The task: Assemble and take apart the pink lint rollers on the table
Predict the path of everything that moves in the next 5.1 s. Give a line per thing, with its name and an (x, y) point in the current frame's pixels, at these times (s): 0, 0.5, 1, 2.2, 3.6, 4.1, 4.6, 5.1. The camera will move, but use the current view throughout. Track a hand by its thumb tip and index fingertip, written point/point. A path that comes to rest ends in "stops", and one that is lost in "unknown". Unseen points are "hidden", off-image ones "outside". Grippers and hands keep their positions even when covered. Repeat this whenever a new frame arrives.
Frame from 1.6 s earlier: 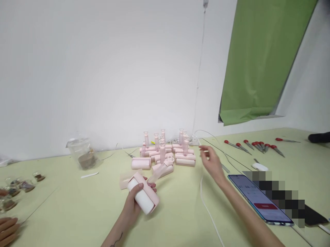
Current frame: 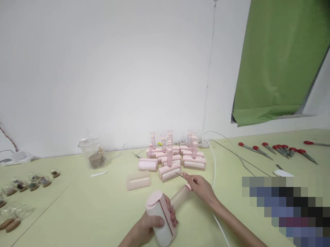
white lint roll: (160, 221) (151, 206) (155, 211) (154, 213) (149, 198) (126, 186) stops
pink lint roller frame: (168, 215) (158, 202) (162, 202) (164, 209) (173, 201) (180, 205) stops
translucent pink roller handle: (179, 196) (169, 187) (171, 182) hidden (199, 174) stops
pink cap with hanging loop: (189, 185) (196, 180) (192, 176) (192, 182) stops
thin metal pry tool: (182, 176) (189, 177) (189, 169) (201, 156) (180, 189) (142, 182) (138, 183) (140, 181)
left hand: (166, 228)/(170, 211) (151, 197)/(156, 192) (160, 209)/(163, 196) (158, 195)/(158, 191) (155, 182)/(148, 183) (134, 182)/(129, 180) (133, 184)/(128, 181) (134, 185)/(130, 182)
right hand: (182, 175)/(195, 188) (192, 176)/(188, 171) (187, 168)/(194, 180) (194, 168)/(200, 164) (182, 189)/(176, 182) (149, 180)/(146, 181) (144, 182)/(138, 185) (146, 181)/(143, 187)

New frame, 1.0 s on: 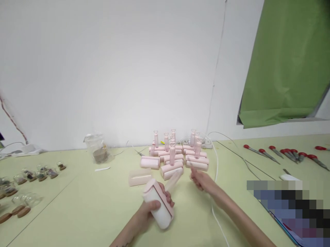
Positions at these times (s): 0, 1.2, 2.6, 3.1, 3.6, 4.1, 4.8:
white lint roll: (157, 207) (155, 209) (151, 195) (129, 181) (128, 182) (129, 182) (143, 165)
pink lint roller frame: (163, 199) (165, 206) (174, 199) (181, 203) stops
translucent pink roller handle: (173, 180) hidden (201, 174) stops
thin metal pry tool: (192, 169) (204, 157) (182, 188) (144, 178) (140, 179) (142, 178) (159, 155)
left hand: (161, 206)/(165, 194) (159, 192)/(160, 189) (157, 179)/(149, 180) (137, 178)/(131, 176) (135, 180)/(130, 177) (136, 182)/(132, 178) (148, 166)/(144, 158)
right hand: (189, 167)/(196, 180) (197, 168)/(202, 164) (183, 188)/(177, 181) (151, 177)/(148, 178) (146, 179)/(140, 182) (148, 178)/(145, 184) (156, 153)/(158, 156)

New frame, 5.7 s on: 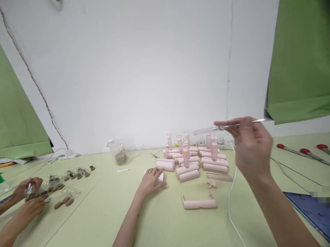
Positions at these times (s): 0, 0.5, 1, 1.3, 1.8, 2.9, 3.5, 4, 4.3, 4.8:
white lint roll: (159, 178) (139, 174) stops
pink lint roller frame: (200, 204) (200, 204) (200, 203) (202, 187) (195, 189) stops
white lint roll: (189, 176) (189, 176) (192, 174) (170, 184) (160, 201) (176, 201) (178, 198) (166, 175) (166, 194) (169, 192)
pink lint roller frame: (187, 169) (187, 169) (190, 167) (175, 182) (163, 196) (179, 193) (177, 189) (174, 174) (175, 192) (177, 193)
translucent pink roller cover: hidden hidden (191, 176) (168, 187) (161, 206) (178, 204) (181, 199) (159, 186) (159, 183) (159, 183)
translucent pink roller handle: (186, 158) (186, 158) (187, 157) (167, 163) (176, 183) (168, 176) (176, 175) (192, 169) (192, 185) (204, 169)
pink cap with hanging loop: hidden hidden hidden (165, 151) (182, 179) (194, 166) (191, 173) (186, 182) stops
thin metal pry tool: (229, 126) (203, 152) (202, 193) (203, 176) hidden hidden hidden hidden hidden hidden
left hand: (164, 181)/(164, 169) (147, 176)/(146, 164) (192, 163)/(188, 159) (173, 163)/(172, 162) (175, 187)/(174, 190) (176, 181)/(175, 179) (176, 206)/(171, 186) (157, 175)/(160, 173) (179, 193)/(177, 189) (178, 190)/(173, 184)
right hand: (243, 119)/(226, 124) (203, 153)/(201, 160) (208, 203)/(206, 204) (207, 179)/(201, 179) (190, 189)/(187, 182) (199, 168)/(197, 169) (177, 179)/(180, 172) (190, 171)/(190, 166) (183, 179)/(188, 187) (197, 170)/(198, 168)

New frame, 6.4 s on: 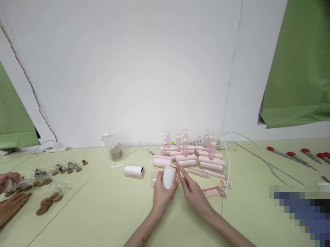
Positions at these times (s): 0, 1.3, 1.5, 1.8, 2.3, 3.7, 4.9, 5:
white lint roll: (169, 176) (186, 171) (182, 166) (163, 165) (151, 175) (145, 169) (135, 172) (133, 170)
pink lint roller frame: (176, 176) (192, 174) (195, 171) (185, 175) hidden (184, 179) stops
thin metal pry tool: (180, 172) (197, 155) (197, 157) (199, 167) (167, 175) (174, 152) hidden hidden
round pink end cap: hidden hidden hidden (166, 157) (155, 168) (140, 209) stops
left hand: (177, 178)/(171, 176) (190, 173)/(183, 168) (189, 168)/(180, 163) (168, 165)/(161, 158) (153, 178)/(151, 165) (151, 171)/(145, 162) (140, 169)/(138, 166) (138, 169)/(136, 166)
right hand: (181, 177)/(176, 165) (191, 170)/(189, 163) (194, 167)/(194, 162) (200, 169)/(198, 172) (168, 175)/(167, 180) (176, 154)/(175, 158) unknown

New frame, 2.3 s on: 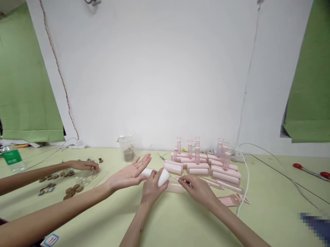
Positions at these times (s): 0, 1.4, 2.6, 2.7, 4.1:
white lint roll: (163, 178) (158, 171) (148, 172) (147, 171) (156, 172)
thin metal pry tool: (179, 180) (187, 157) hidden hidden (172, 167)
round pink end cap: (167, 172) (152, 209) (152, 209) (152, 209) hidden
left hand: (165, 181)/(163, 169) (163, 174)/(157, 164) (153, 171)/(150, 168) (151, 170)/(148, 168) (157, 170)/(155, 163)
right hand: (181, 179)/(179, 184) (188, 159)/(187, 164) unknown

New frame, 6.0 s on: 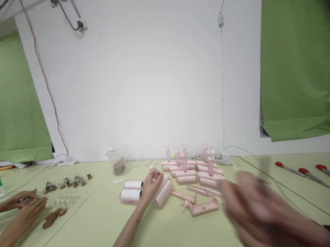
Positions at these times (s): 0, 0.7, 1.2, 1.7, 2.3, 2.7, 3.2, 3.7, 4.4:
pink lint roller: (163, 191) (158, 193) (167, 202) (155, 205) (167, 208) (167, 207) (162, 175) (161, 205) (158, 204)
translucent pink roller cover: hidden hidden hidden (151, 208) (161, 211) (161, 211) (157, 199) stops
translucent pink roller handle: (154, 174) (160, 185) (159, 185) (159, 184) (162, 183) (170, 186) (183, 167) (178, 185) (183, 180)
thin metal pry tool: (264, 172) (169, 181) (171, 196) (193, 166) (191, 164) hidden hidden hidden (192, 163)
left hand: (162, 173)/(161, 175) (166, 187)/(165, 189) (168, 202)/(172, 203) (162, 189)/(159, 183) (166, 191)/(164, 182) (166, 210)/(158, 184) (150, 183)/(155, 181) (162, 191)/(165, 197) (163, 192)/(159, 191)
right hand: (247, 214)/(225, 219) (170, 184)/(167, 182) (176, 196)/(173, 198) (183, 180)/(185, 179) (180, 182)/(183, 176) (167, 189)/(170, 194) (179, 169)/(176, 168) (169, 184)/(175, 192) (183, 180)/(183, 178)

